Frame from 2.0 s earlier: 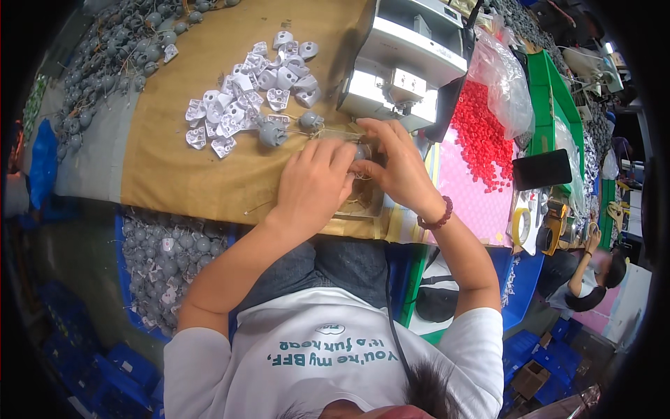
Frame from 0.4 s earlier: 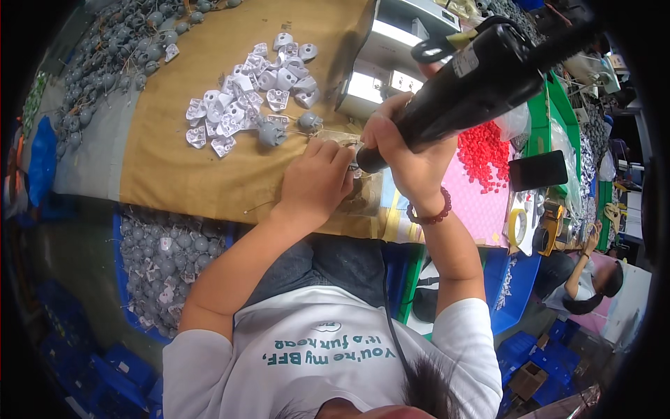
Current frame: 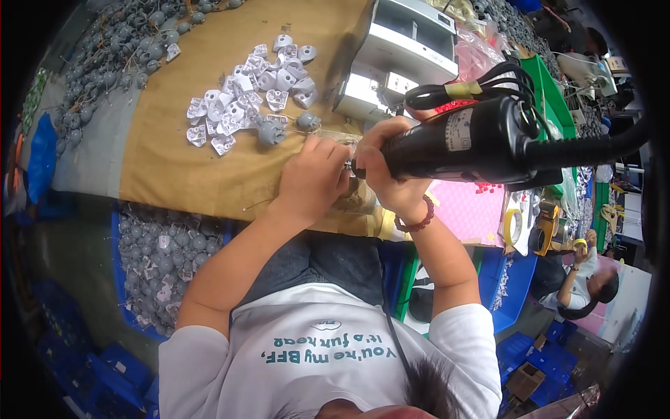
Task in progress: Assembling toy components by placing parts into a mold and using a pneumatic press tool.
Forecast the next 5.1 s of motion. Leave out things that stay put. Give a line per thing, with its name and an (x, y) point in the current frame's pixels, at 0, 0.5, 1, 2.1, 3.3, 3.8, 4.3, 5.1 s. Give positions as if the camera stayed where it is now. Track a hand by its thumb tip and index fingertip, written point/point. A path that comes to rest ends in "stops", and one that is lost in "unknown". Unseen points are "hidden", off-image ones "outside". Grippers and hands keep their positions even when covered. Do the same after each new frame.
black electric screwdriver: (461, 141) (472, 108) (439, 101) stops
grey stringed toy piece: (274, 131) (274, 131) (274, 131) (274, 131) (281, 128) (334, 244) (325, 209) (335, 173)
white plastic toy shell: hidden hidden hidden (196, 134) (342, 165) (346, 171) (344, 166) (344, 162)
left hand: (342, 175)/(346, 156) (342, 174)/(346, 151) (343, 178)/(348, 158) (224, 157)/(218, 143) (287, 145)/(286, 133) (332, 186)/(348, 204) (331, 216)/(335, 196) (335, 178)/(334, 159)
right hand: (359, 148)/(374, 126) (414, 114)/(424, 99) (359, 149)/(360, 141) (455, 148)/(453, 141) (347, 178)/(349, 169) (363, 217)/(361, 178) (357, 186)/(348, 171) (360, 186)/(347, 169)

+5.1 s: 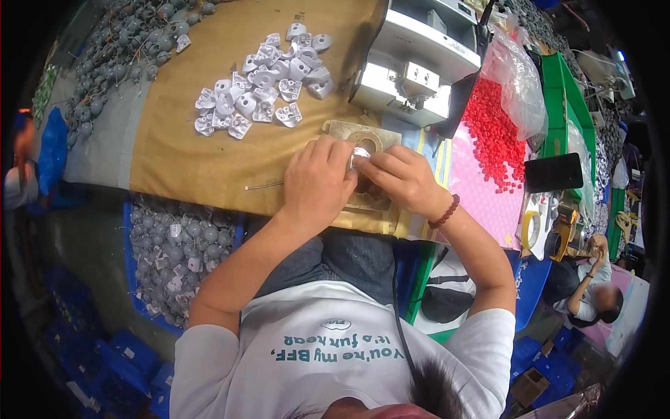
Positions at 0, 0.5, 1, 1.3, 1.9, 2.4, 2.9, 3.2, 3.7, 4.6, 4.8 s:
black electric screwdriver: (459, 96) (459, 96) (459, 96) (459, 96) (459, 96) (459, 96) (459, 96) (501, 70) (500, 32) (490, 121) (486, 133)
grey stringed toy piece: (351, 168) (387, 156) (421, 147) (403, 137) (369, 148) (364, 148) (351, 148) (349, 148) (364, 149) hidden hidden
left hand: (350, 172)/(349, 152) (346, 183)/(356, 162) (346, 187)/(356, 165) (343, 187)/(354, 166) (346, 179)/(355, 164) (346, 179)/(354, 163) (345, 164)/(353, 142) (346, 166)/(352, 142) (357, 167)/(361, 144) stops
right hand: (376, 182)/(363, 163) (381, 180)/(365, 163) (412, 159)/(413, 134) (402, 148)/(397, 127) (368, 160)/(382, 151) (370, 158)/(382, 144) (461, 91)/(491, 76) (466, 80)/(492, 78) (434, 25)/(436, 35) (376, 135)/(424, 81) (375, 142)/(395, 112)

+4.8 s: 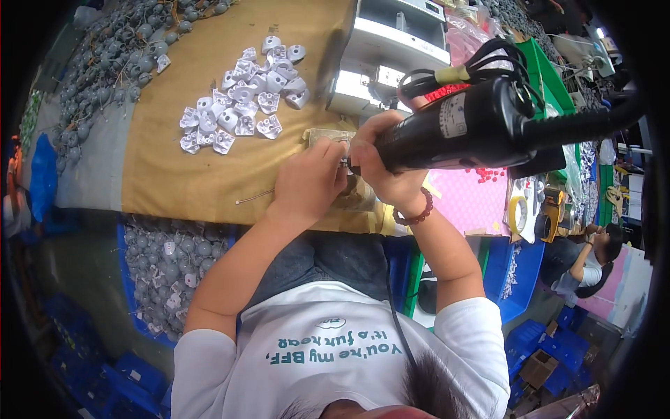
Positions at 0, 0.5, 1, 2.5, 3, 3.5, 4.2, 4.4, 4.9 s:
black electric screwdriver: (455, 128) (469, 89) (431, 91) stops
grey stringed toy piece: hidden hidden hidden hidden hidden hidden hidden (174, 34) (208, 28)
white plastic toy shell: hidden hidden hidden (292, 155) (342, 163) stops
small red plastic insert: hidden hidden hidden hidden (376, 158) (340, 164) stops
left hand: (340, 172)/(342, 152) (340, 171)/(337, 149) (340, 176)/(344, 156) (290, 168)/(298, 158) (345, 178)/(343, 153) (171, 78)/(169, 65) (159, 59)/(157, 45) (177, 46)/(170, 28) (206, 42)/(197, 15)
right hand: (351, 147)/(368, 117) (423, 95)/(436, 81) (354, 134)/(350, 131) (462, 148)/(457, 142) (383, 162)/(383, 153) (352, 177)/(347, 166) (382, 156)/(377, 144) (398, 152)/(393, 143) (377, 151)/(372, 144)

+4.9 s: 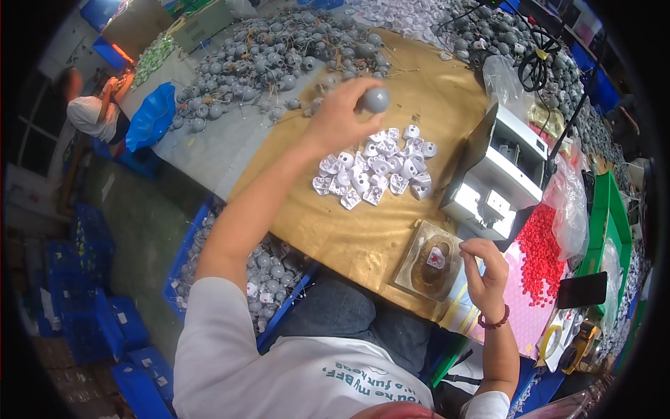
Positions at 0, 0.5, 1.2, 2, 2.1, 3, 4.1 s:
grey stringed toy piece: (375, 101) (409, 155) (415, 277) (417, 264) (420, 264) (472, 252) (441, 247)
left hand: (369, 111)/(368, 84) (407, 192)/(424, 130) (415, 293)/(414, 266) (411, 269)/(425, 252) (410, 269)/(427, 252) (417, 270)/(430, 259) (421, 265)/(431, 252)
right hand: (465, 256)/(465, 250) (465, 252)/(484, 229) (441, 283)/(436, 270) (436, 282)/(434, 266) (436, 283)/(436, 269) (475, 252)/(477, 248) (429, 249)/(455, 231)

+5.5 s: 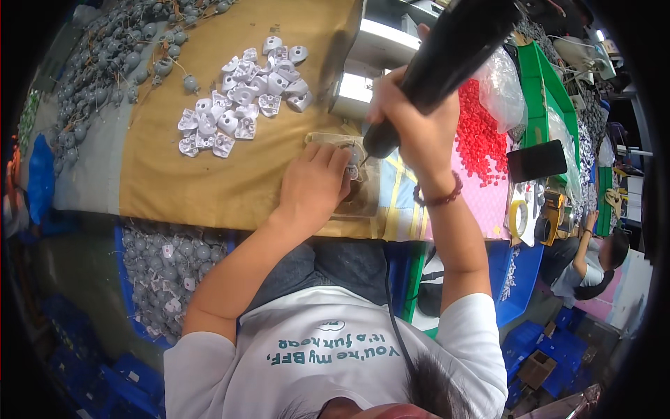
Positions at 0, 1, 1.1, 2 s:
black electric screwdriver: (445, 63) (456, 133) (452, 124) (439, 95)
right hand: (372, 86)/(395, 64) (352, 154)/(360, 139) (355, 151)/(363, 135) (363, 141)/(358, 141)

